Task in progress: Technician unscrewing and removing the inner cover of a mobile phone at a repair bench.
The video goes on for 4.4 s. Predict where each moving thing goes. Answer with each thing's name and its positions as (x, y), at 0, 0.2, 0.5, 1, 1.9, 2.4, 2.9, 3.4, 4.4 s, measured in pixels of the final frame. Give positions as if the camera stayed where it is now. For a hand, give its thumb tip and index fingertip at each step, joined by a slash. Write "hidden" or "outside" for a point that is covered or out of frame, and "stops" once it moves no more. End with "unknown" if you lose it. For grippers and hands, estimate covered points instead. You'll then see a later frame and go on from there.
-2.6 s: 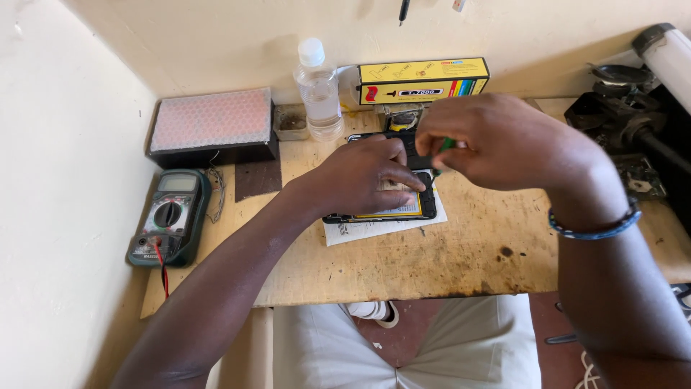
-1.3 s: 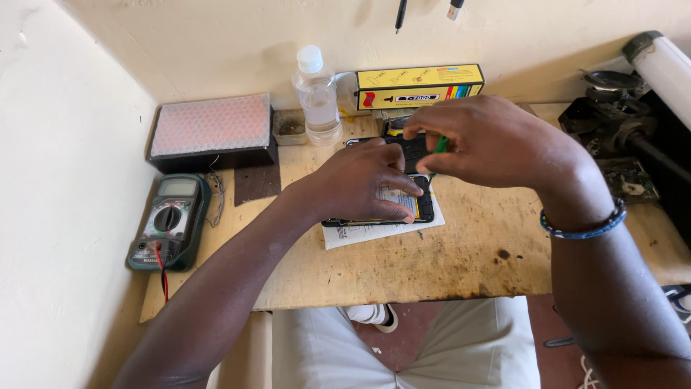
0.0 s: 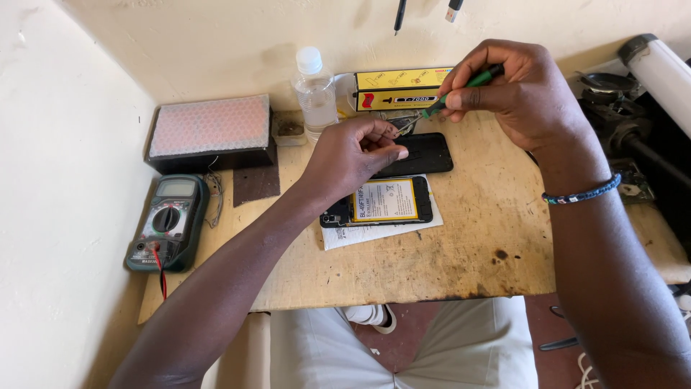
green precision screwdriver: (445, 102) (444, 101) (445, 101) (445, 104) (457, 139) (439, 156) (435, 158) (439, 168) (439, 167)
left hand: (407, 154)/(398, 137) (402, 142)/(397, 142) (401, 143)/(395, 143) (398, 145)/(393, 143) (403, 164)/(405, 163) (396, 210)/(421, 214) stops
right hand: (448, 103)/(458, 88) (446, 103)/(456, 89) (447, 106)/(458, 89) (444, 115)/(454, 95) (453, 142)/(438, 114) (433, 161)/(412, 138) (432, 169)/(412, 150) (435, 167)/(413, 164) (421, 172)/(422, 160)

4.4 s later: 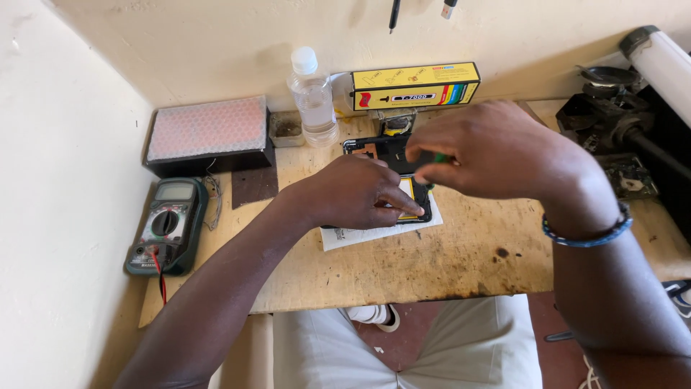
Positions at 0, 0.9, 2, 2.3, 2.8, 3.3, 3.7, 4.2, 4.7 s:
green precision screwdriver: (436, 166) (451, 111) (455, 160) (447, 168) stops
left hand: (397, 211)/(422, 216) (396, 210)/(421, 214) (395, 209)/(409, 213) (398, 212)/(412, 216) (399, 213)/(412, 215) (399, 213)/(412, 216) (399, 213)/(412, 215) (400, 194)/(409, 191) (404, 196)/(409, 192)
right hand: (418, 172)/(419, 160) (447, 110)/(448, 107) (467, 165)/(460, 155) (459, 171)/(452, 165) (453, 175)/(445, 170) (456, 173)/(450, 168) stops

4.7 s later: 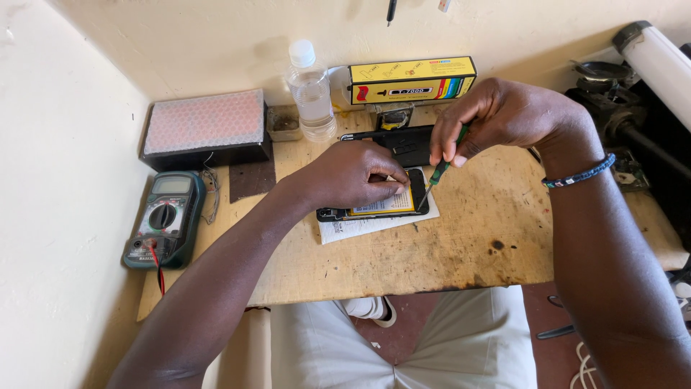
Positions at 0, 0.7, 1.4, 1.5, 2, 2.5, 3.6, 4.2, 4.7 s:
green precision screwdriver: (444, 162) (443, 163) (423, 175) (422, 180) (426, 173) (436, 167) (432, 174) (433, 170) (431, 168)
black phone back cover: (394, 147) (394, 147) (394, 147) (394, 147) (394, 147) (393, 149) (395, 151) (411, 144) (407, 133)
left hand: (402, 189)/(407, 185) (401, 190)/(407, 186) (384, 159)/(386, 161) (394, 179)/(392, 177) (408, 224)/(392, 185) (368, 145)/(369, 145) (352, 146)/(354, 142) (388, 147)/(392, 144) (385, 156)/(406, 148)
right hand: (454, 166)/(450, 162) (452, 166)/(450, 165) (413, 185)/(403, 176) (425, 188)/(401, 185) (423, 175)/(401, 178) (433, 177)/(424, 167) (423, 181)/(422, 192) (423, 180)/(429, 187) (417, 178)/(426, 186)

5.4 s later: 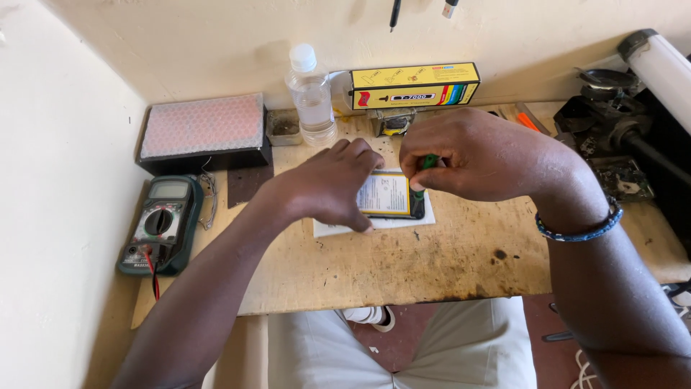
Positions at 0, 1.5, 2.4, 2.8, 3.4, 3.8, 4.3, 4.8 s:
green precision screwdriver: (425, 169) (404, 143) (487, 77) (492, 80) (490, 85) (500, 81) (429, 108) (427, 105)
opened phone with exposed battery: (369, 194) (356, 171) stops
white printed paper sheet: (374, 215) (360, 188) stops
left hand: (369, 235)/(379, 166) (356, 194)/(359, 161) (355, 198)/(356, 160) (356, 200)/(363, 156) (356, 201)/(363, 155) (363, 199)/(368, 148) (379, 160)/(380, 152) (390, 150)/(382, 149)
right hand: (411, 176)/(418, 181) (398, 143)/(401, 143) (482, 83)/(482, 76) (493, 84)/(487, 80) (487, 90)/(487, 86) (501, 81)/(501, 68) (439, 113)/(431, 95) (437, 113)/(429, 96)

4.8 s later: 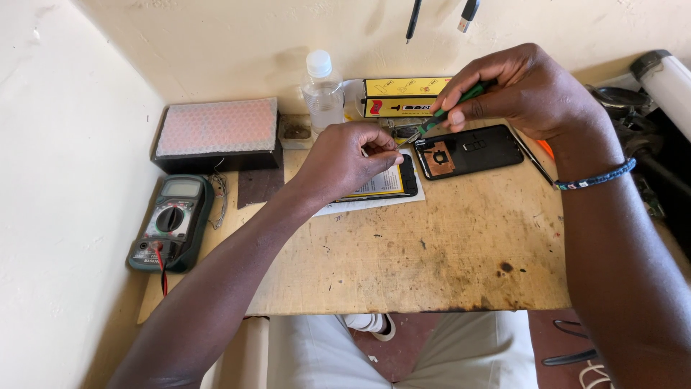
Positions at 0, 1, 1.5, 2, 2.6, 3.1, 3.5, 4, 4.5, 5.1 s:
green precision screwdriver: (441, 116) (440, 115) (440, 109) (431, 140) (432, 139) (432, 142) (428, 146) (430, 148) (427, 159) (426, 157)
left hand: (401, 158)/(394, 157) (397, 156)/(394, 155) (388, 152)/(389, 155) (392, 199)/(400, 170) (391, 197)/(409, 187) (391, 196)/(408, 187) (391, 196)/(408, 186) (387, 193)/(398, 157) (378, 177)/(394, 150) (379, 177)/(393, 151)
right hand: (450, 124)/(443, 107) (442, 124)/(441, 110) (440, 116)/(434, 76) (428, 147)/(406, 119) (429, 143)/(408, 116) (428, 150)/(406, 122) (425, 156)/(401, 127) (415, 150)/(418, 141) (417, 171)/(394, 131) (421, 162)/(392, 134)

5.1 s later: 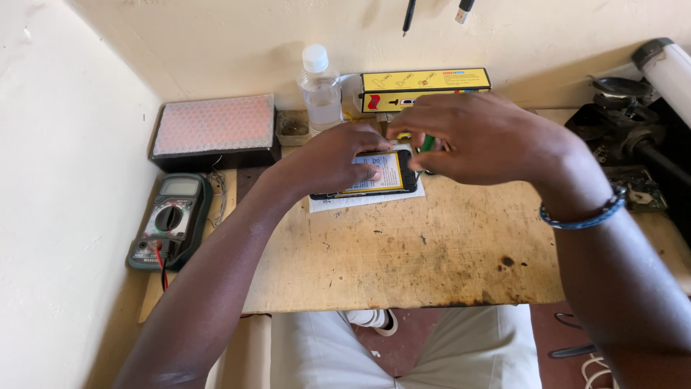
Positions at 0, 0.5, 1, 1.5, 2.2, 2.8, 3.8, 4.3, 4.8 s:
green precision screwdriver: (424, 151) (425, 147) (428, 151) (424, 148) (531, 84) (525, 92) (504, 75) (462, 99) (447, 107)
left hand: (377, 173)/(391, 146) (378, 172)/(391, 150) (377, 173)/(390, 151) (376, 170)/(390, 152) (382, 170)/(394, 155) (381, 172)/(394, 155) (381, 169)/(393, 152) (385, 157)/(390, 151) (384, 151)/(386, 155)
right hand: (419, 157)/(390, 129) (405, 146)/(412, 138) (437, 153)/(401, 150) (409, 150)/(402, 132) (540, 81)/(525, 85) (539, 84)/(519, 94) (497, 74)/(503, 61) (454, 104)/(454, 90) (445, 115)/(441, 99)

